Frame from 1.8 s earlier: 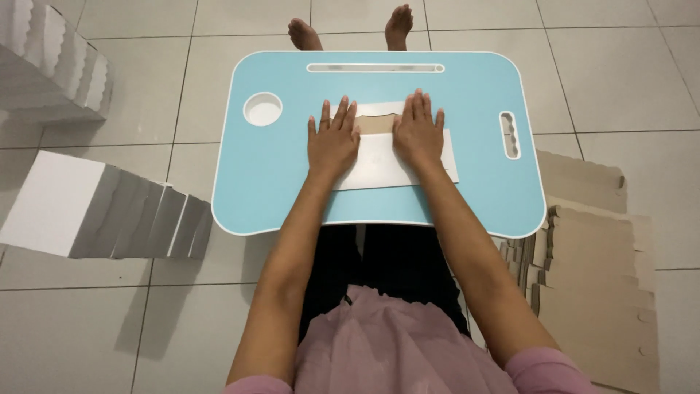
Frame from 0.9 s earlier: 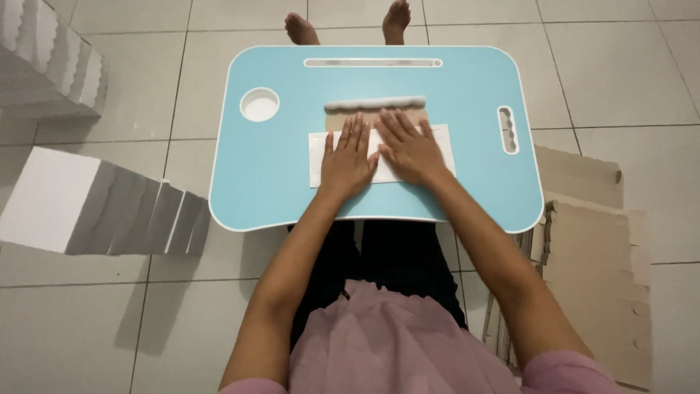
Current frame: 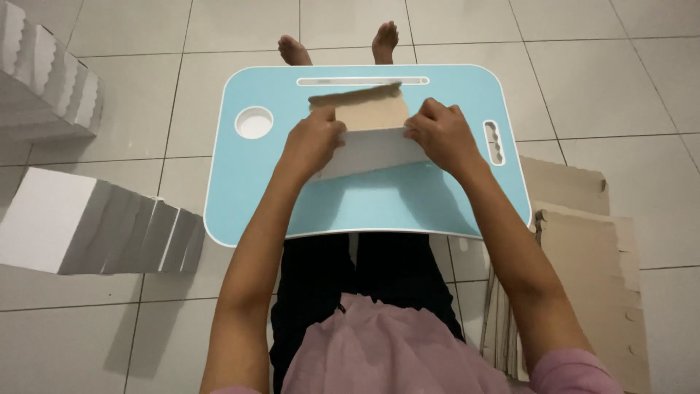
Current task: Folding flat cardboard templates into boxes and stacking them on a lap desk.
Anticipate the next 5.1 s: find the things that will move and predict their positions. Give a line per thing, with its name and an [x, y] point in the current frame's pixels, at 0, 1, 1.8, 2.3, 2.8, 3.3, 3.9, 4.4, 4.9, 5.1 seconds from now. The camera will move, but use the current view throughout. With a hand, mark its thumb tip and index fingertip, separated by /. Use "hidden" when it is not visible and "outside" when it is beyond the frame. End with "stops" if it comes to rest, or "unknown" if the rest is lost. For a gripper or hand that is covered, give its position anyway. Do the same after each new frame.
white and brown cardboard box template: [370, 134] [372, 150] [372, 155] [373, 153] [371, 148] [360, 148] [359, 149] [368, 148] [368, 163] [369, 162]
left hand: [338, 141]/[340, 133] [331, 225]/[328, 182] [309, 225]/[312, 226] [361, 232]/[373, 220] [377, 221]/[387, 201] [382, 229]/[392, 210] [312, 163]/[306, 139] [377, 149]/[374, 130] [376, 172]/[379, 154] [376, 172]/[381, 153]
right hand: [408, 128]/[414, 130] [414, 209]/[415, 180] [439, 209]/[437, 217] [407, 225]/[399, 207] [457, 163]/[453, 144] [382, 146]/[387, 128] [381, 149]/[389, 130] [381, 147]/[387, 129] [401, 90]/[396, 81] [402, 85]/[398, 74]

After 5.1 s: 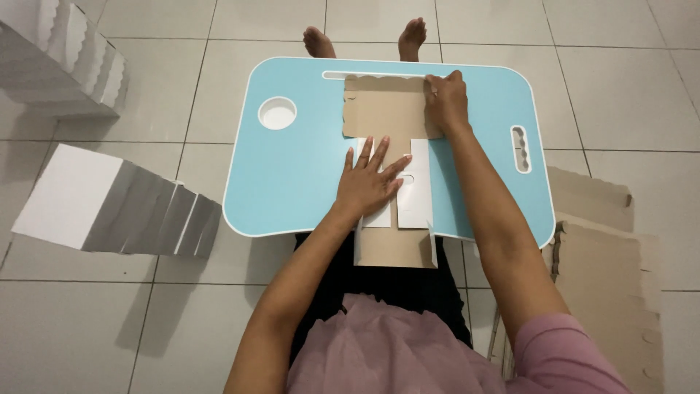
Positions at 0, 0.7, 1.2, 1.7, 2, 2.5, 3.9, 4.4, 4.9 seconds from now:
white and brown cardboard box template: [393, 167] [389, 170] [390, 169] [395, 165] [396, 160] [390, 166] [389, 151] [396, 150] [383, 136]
left hand: [401, 179]/[406, 159] [393, 164]/[400, 143] [345, 105]/[346, 80] [377, 104]/[371, 81] [380, 99]/[373, 74] [371, 202]/[362, 170] [382, 219]/[374, 202] [352, 178]/[354, 176] [404, 203]/[406, 188]
right hand: [431, 90]/[427, 78] [379, 106]/[403, 84] [380, 104]/[404, 83] [417, 88]/[423, 73] [404, 109]/[418, 83] [418, 192]/[418, 164] [413, 230]/[415, 214] [435, 180]/[439, 191] [418, 186]/[417, 179]

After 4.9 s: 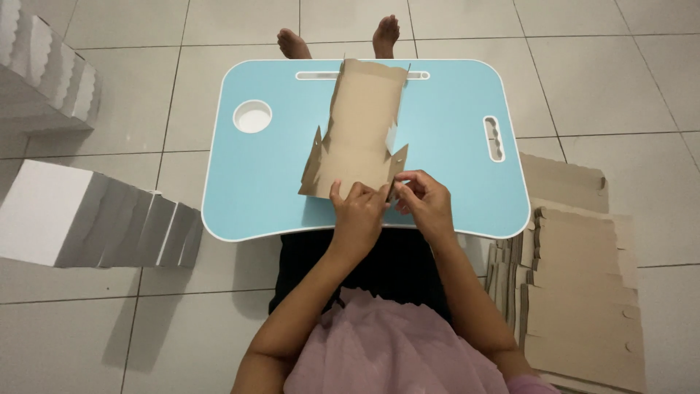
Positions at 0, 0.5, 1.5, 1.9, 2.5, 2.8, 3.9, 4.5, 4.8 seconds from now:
white and brown cardboard box template: [360, 138] [356, 136] [372, 135] [377, 135] [379, 134] [380, 134] [367, 130] [365, 108] [364, 108]
left hand: [385, 204]/[387, 189] [372, 191]/[374, 177] [348, 180]/[348, 159] [354, 186]/[345, 158] [370, 184]/[358, 158] [370, 188]/[357, 159] [396, 99]/[389, 97] [394, 122]/[393, 120] [403, 121]/[397, 119]
right hand: [399, 186]/[398, 179] [399, 185]/[401, 168] [415, 165]/[417, 153] [365, 203]/[372, 184] [386, 192]/[386, 176] [385, 191]/[383, 177] [404, 132]/[408, 146] [415, 120]/[414, 129] [411, 123]/[411, 129]

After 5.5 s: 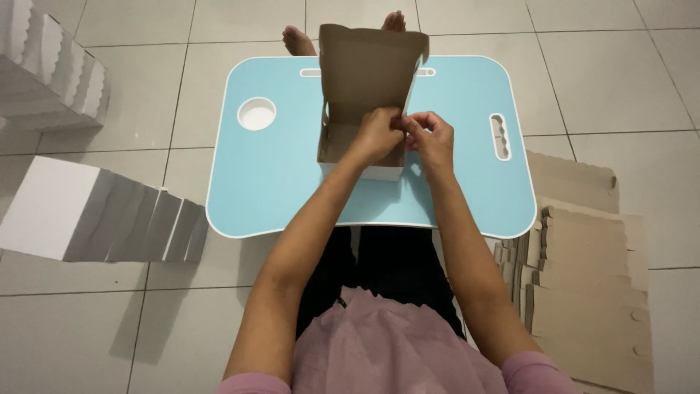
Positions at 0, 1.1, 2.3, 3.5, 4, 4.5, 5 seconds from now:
white and brown cardboard box template: [364, 109] [379, 108] [361, 135] [346, 129] [329, 126] [332, 127] [340, 134]
left hand: [401, 136]/[402, 129] [325, 127]/[320, 118] [329, 130]/[302, 81] [370, 95]/[373, 87] [376, 109]/[374, 93] [379, 113]/[376, 107] [396, 131]/[393, 121]
right hand: [403, 118]/[407, 121] [346, 120]/[343, 114] [377, 143]/[371, 134] [388, 112]/[396, 98] [384, 103]/[383, 101] [387, 116]/[385, 108] [396, 129]/[402, 125]

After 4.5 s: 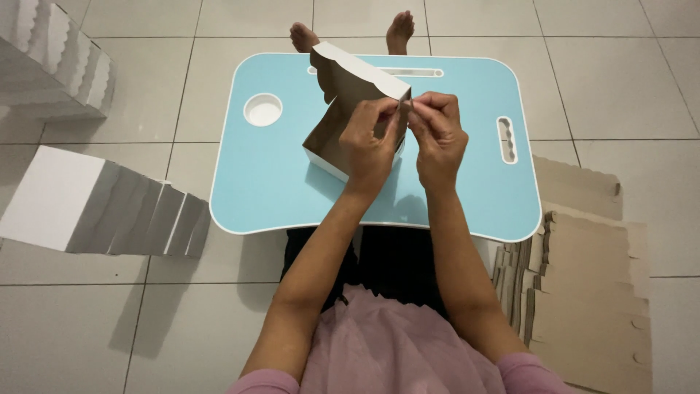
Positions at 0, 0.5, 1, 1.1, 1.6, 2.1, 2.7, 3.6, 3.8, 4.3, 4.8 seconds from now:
white and brown cardboard box template: [353, 120] [361, 128] [402, 140] [408, 144] [420, 148] [423, 150] [420, 148] [410, 146] [396, 143] [394, 142] [386, 151]
left hand: [400, 109]/[398, 102] [417, 127]/[416, 116] [358, 115]/[339, 90] [373, 121]/[346, 83] [376, 117]/[377, 91] [382, 123]/[382, 115] [380, 127]/[381, 119] [364, 114]/[355, 121] [346, 99]/[346, 106] [337, 127]/[346, 105] [331, 134]/[345, 120]
right hand: [408, 112]/[406, 104] [415, 125]/[422, 121] [459, 117]/[463, 119] [470, 112]/[472, 114] [409, 130]/[418, 122] [397, 121]/[396, 114] [397, 130]/[391, 122] [370, 142]/[370, 119] [453, 136]/[460, 124] [437, 120]/[431, 122] [429, 129]/[416, 119]

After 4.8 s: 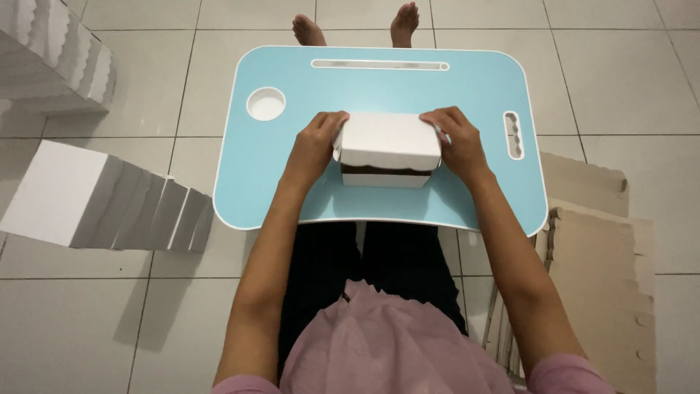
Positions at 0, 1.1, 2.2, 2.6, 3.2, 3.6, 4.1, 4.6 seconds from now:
white and brown cardboard box template: [388, 147] [375, 146] [4, 185] [4, 185] hidden hidden hidden hidden
flat brown cardboard box template: [598, 298] [598, 298] [598, 298] [598, 298] [598, 298] [598, 298] [629, 315] [616, 316]
left hand: [334, 130]/[347, 116] [356, 151]/[332, 126] [29, 217]/outside [261, 173]/[234, 149] [425, 148]/[413, 119] [539, 195]/[545, 164] [548, 205]/[542, 181] [549, 204]/[542, 181]
right hand: [433, 124]/[420, 115] [421, 149]/[417, 136] [119, 155]/[96, 115] [257, 154]/[254, 130] [467, 151]/[482, 128] [554, 251]/[570, 237] [543, 243]/[554, 224] [563, 253]/[564, 256]

